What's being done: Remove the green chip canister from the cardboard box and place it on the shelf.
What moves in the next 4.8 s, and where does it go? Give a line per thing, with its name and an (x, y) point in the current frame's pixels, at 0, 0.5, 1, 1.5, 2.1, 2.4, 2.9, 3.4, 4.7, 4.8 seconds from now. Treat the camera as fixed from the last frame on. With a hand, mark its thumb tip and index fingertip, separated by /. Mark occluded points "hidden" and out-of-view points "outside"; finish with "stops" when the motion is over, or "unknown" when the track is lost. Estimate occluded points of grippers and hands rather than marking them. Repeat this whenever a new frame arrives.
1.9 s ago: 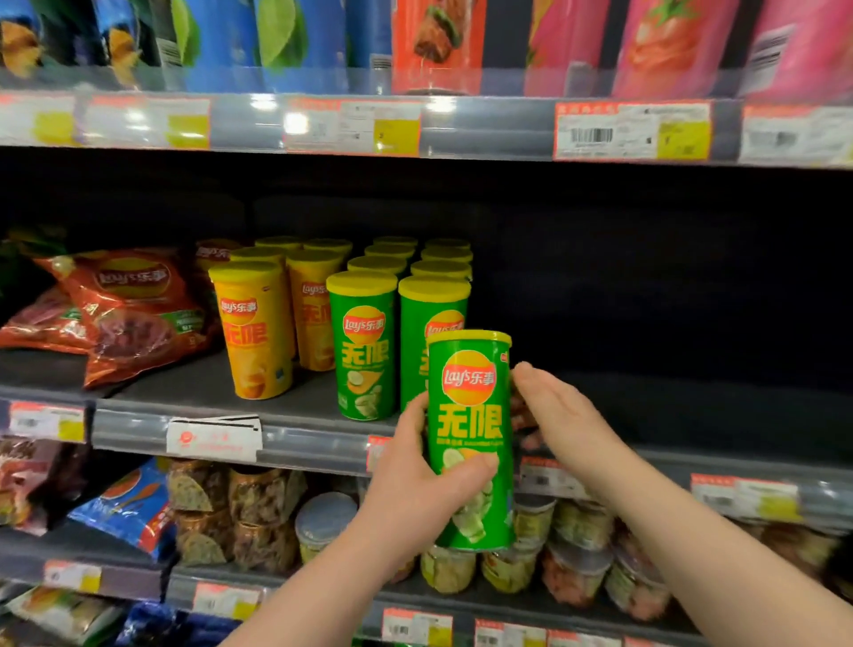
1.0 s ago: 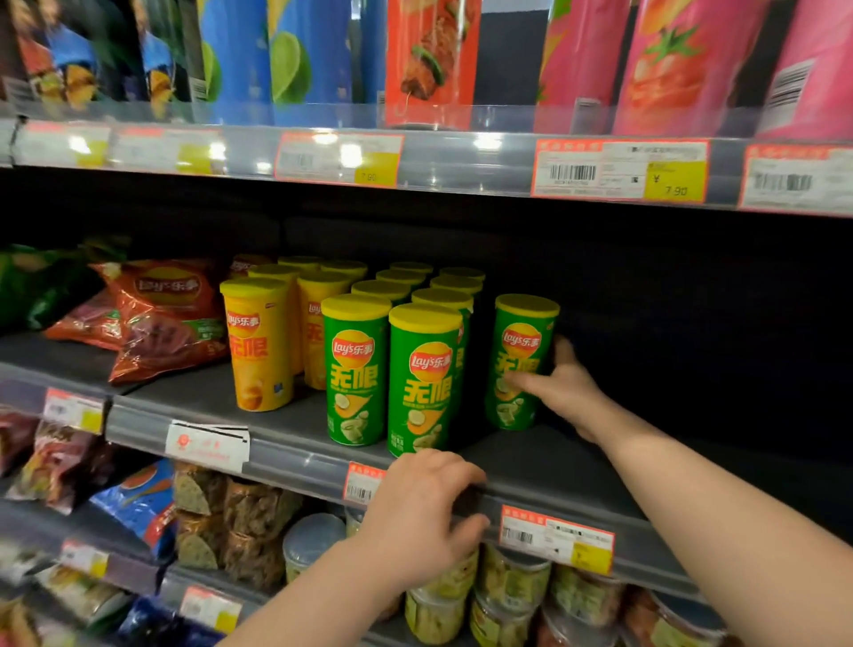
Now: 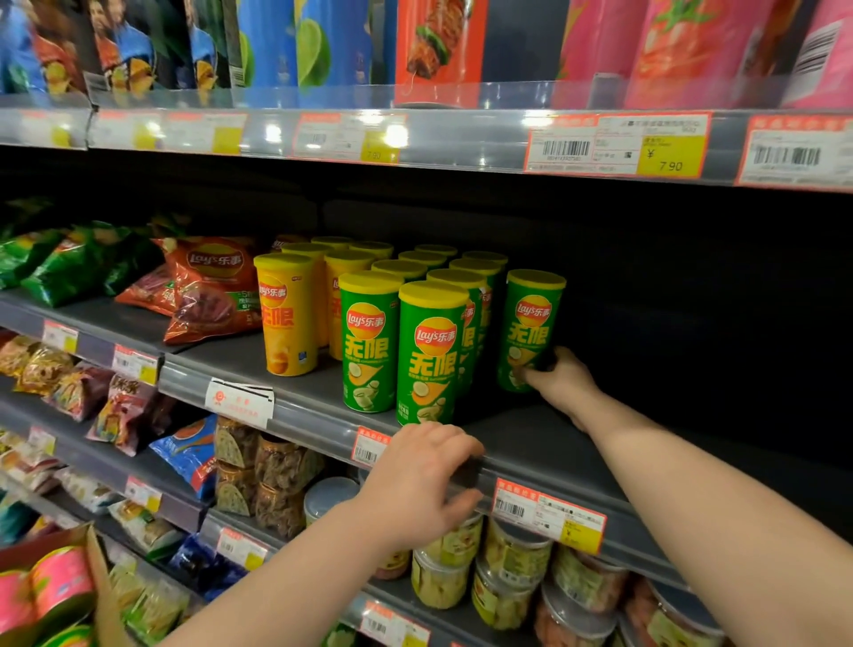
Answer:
left hand: (480, 493)/(477, 458) (429, 532)/(427, 493) outside/(211, 605) outside outside outside outside outside outside outside
right hand: (513, 371)/(540, 352) (495, 425)/(501, 391) (277, 601)/(299, 557) outside outside outside outside outside outside outside

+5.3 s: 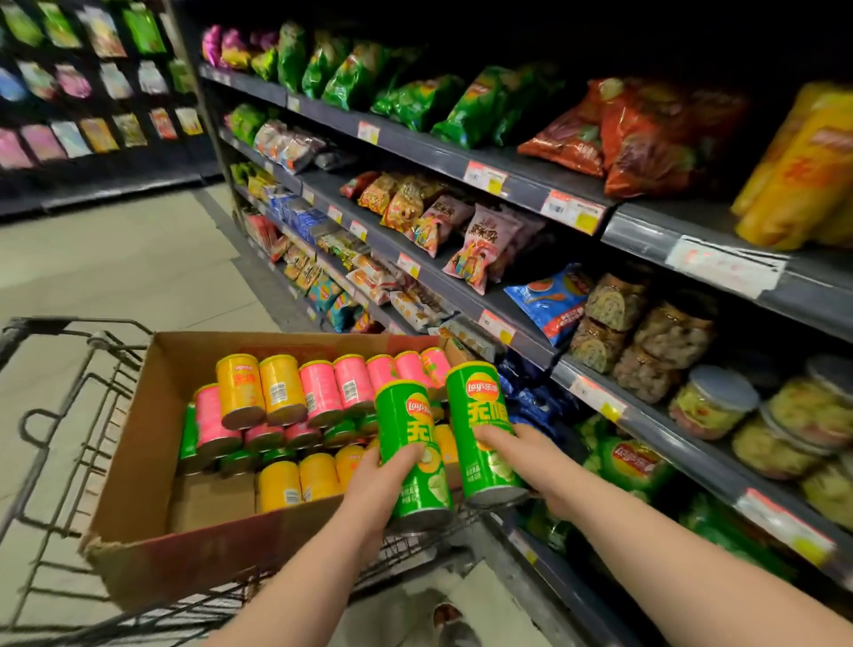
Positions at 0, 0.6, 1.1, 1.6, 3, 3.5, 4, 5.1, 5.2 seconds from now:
green Lay's chip canister: (482, 434) (670, 476) outside outside outside outside outside stops
green Lay's chip canister: (412, 454) (574, 469) outside outside outside outside outside outside outside
left hand: (424, 447)/(411, 441) (584, 464)/(570, 457) outside outside outside outside outside outside outside
right hand: (470, 431)/(480, 433) (649, 461)/(644, 465) outside outside outside outside outside outside outside

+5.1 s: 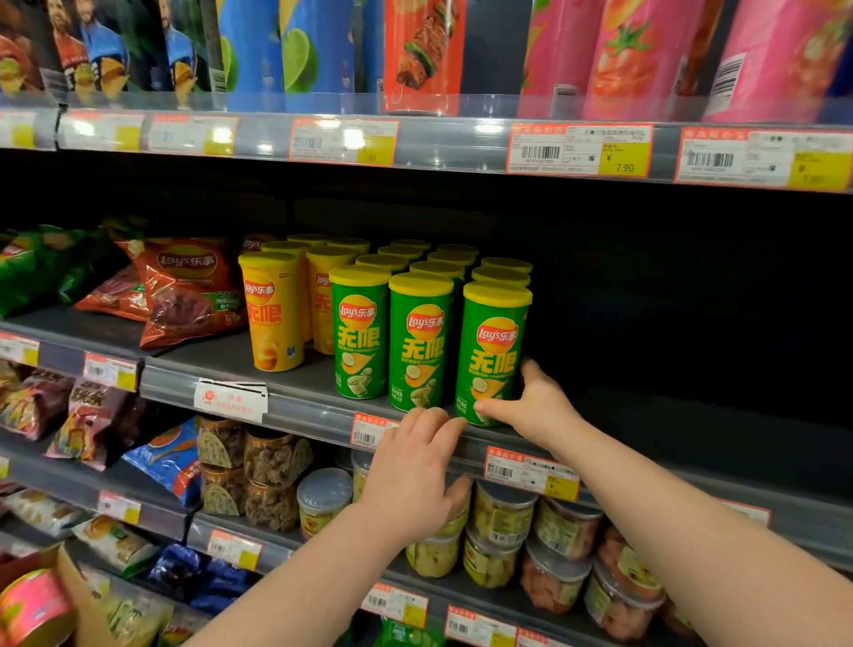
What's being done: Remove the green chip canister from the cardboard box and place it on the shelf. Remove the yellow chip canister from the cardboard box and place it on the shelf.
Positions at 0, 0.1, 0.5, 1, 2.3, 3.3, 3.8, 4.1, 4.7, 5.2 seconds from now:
left hand: (472, 474)/(460, 417) (472, 474)/(461, 416) (469, 476)/(460, 412) (439, 528)/(423, 502) outside outside outside outside outside outside
right hand: (473, 403)/(505, 359) (473, 403)/(505, 361) (476, 402)/(506, 369) (450, 484)/(447, 449) outside outside outside outside outside outside

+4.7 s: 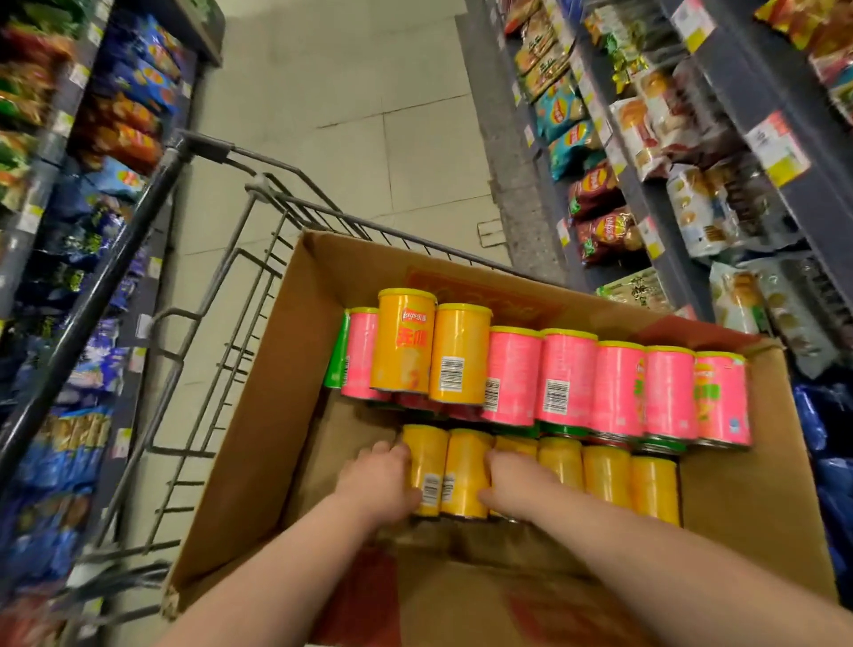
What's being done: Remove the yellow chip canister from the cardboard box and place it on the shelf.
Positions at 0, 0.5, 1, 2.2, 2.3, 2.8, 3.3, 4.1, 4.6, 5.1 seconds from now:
short yellow chip canister: (467, 474) (458, 476) (464, 486) outside outside hidden hidden hidden hidden hidden
short yellow chip canister: (424, 470) (414, 474) (414, 490) outside outside hidden hidden hidden hidden hidden
left hand: (421, 488)/(405, 450) (434, 481)/(399, 457) (435, 489)/(397, 469) outside outside unknown
right hand: (485, 486)/(488, 466) (443, 486)/(475, 464) (443, 486)/(485, 461) outside outside unknown

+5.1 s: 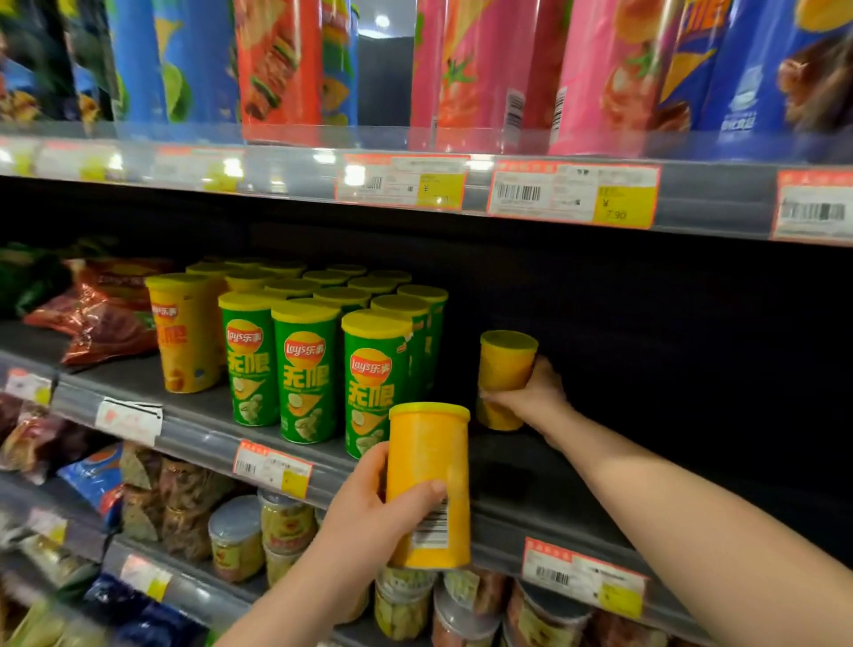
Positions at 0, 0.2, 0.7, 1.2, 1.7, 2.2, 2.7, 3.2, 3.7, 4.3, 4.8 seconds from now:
short yellow chip canister: (505, 380) (499, 375) (498, 370) (494, 361) stops
short yellow chip canister: (429, 486) (428, 480) (440, 471) (438, 465) (482, 425) (556, 382) (553, 378) (552, 374) stops
left hand: (449, 475)/(419, 437) (439, 471)/(416, 444) (460, 476)/(424, 433) (453, 473)/(427, 433) (510, 434)/(472, 391) (512, 490)/(485, 462) (498, 483)/(473, 481) (498, 483)/(472, 478) (497, 485)/(472, 487) (500, 487)/(478, 474) (482, 582)/(474, 523)
right hand: (475, 395)/(526, 359) (488, 394)/(520, 354) (484, 400)/(517, 359) (477, 392)/(506, 362) (512, 378)/(474, 393) (537, 398)/(568, 358) (533, 406)/(573, 369) (533, 409)/(567, 376) (530, 407)/(563, 383) (522, 455)/(543, 436) (492, 558)/(508, 517)

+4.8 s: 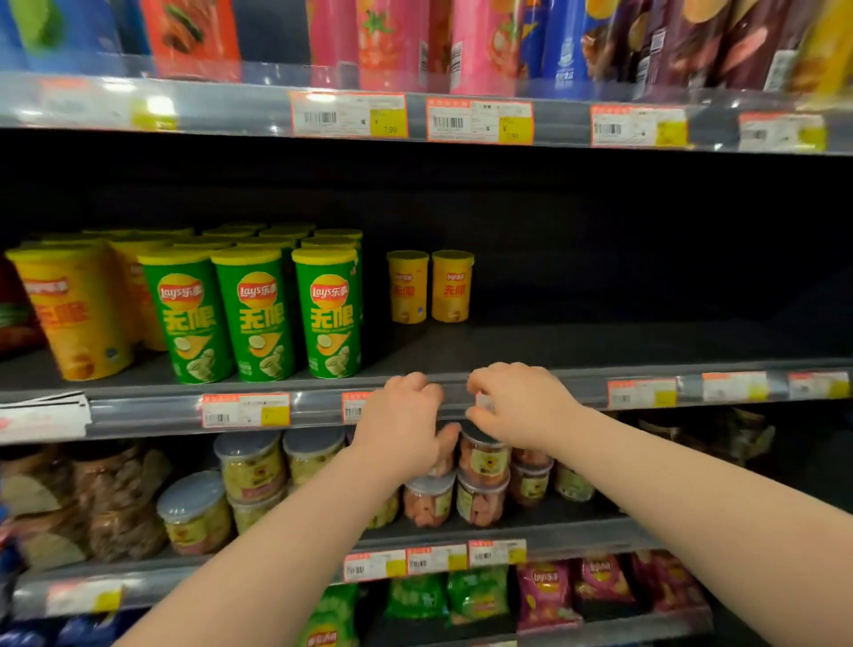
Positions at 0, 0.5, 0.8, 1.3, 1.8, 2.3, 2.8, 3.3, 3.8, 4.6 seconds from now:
left hand: (460, 417)/(439, 389) (490, 604)/(450, 568) outside outside outside unknown
right hand: (462, 400)/(462, 377) (497, 590)/(492, 551) outside outside outside unknown

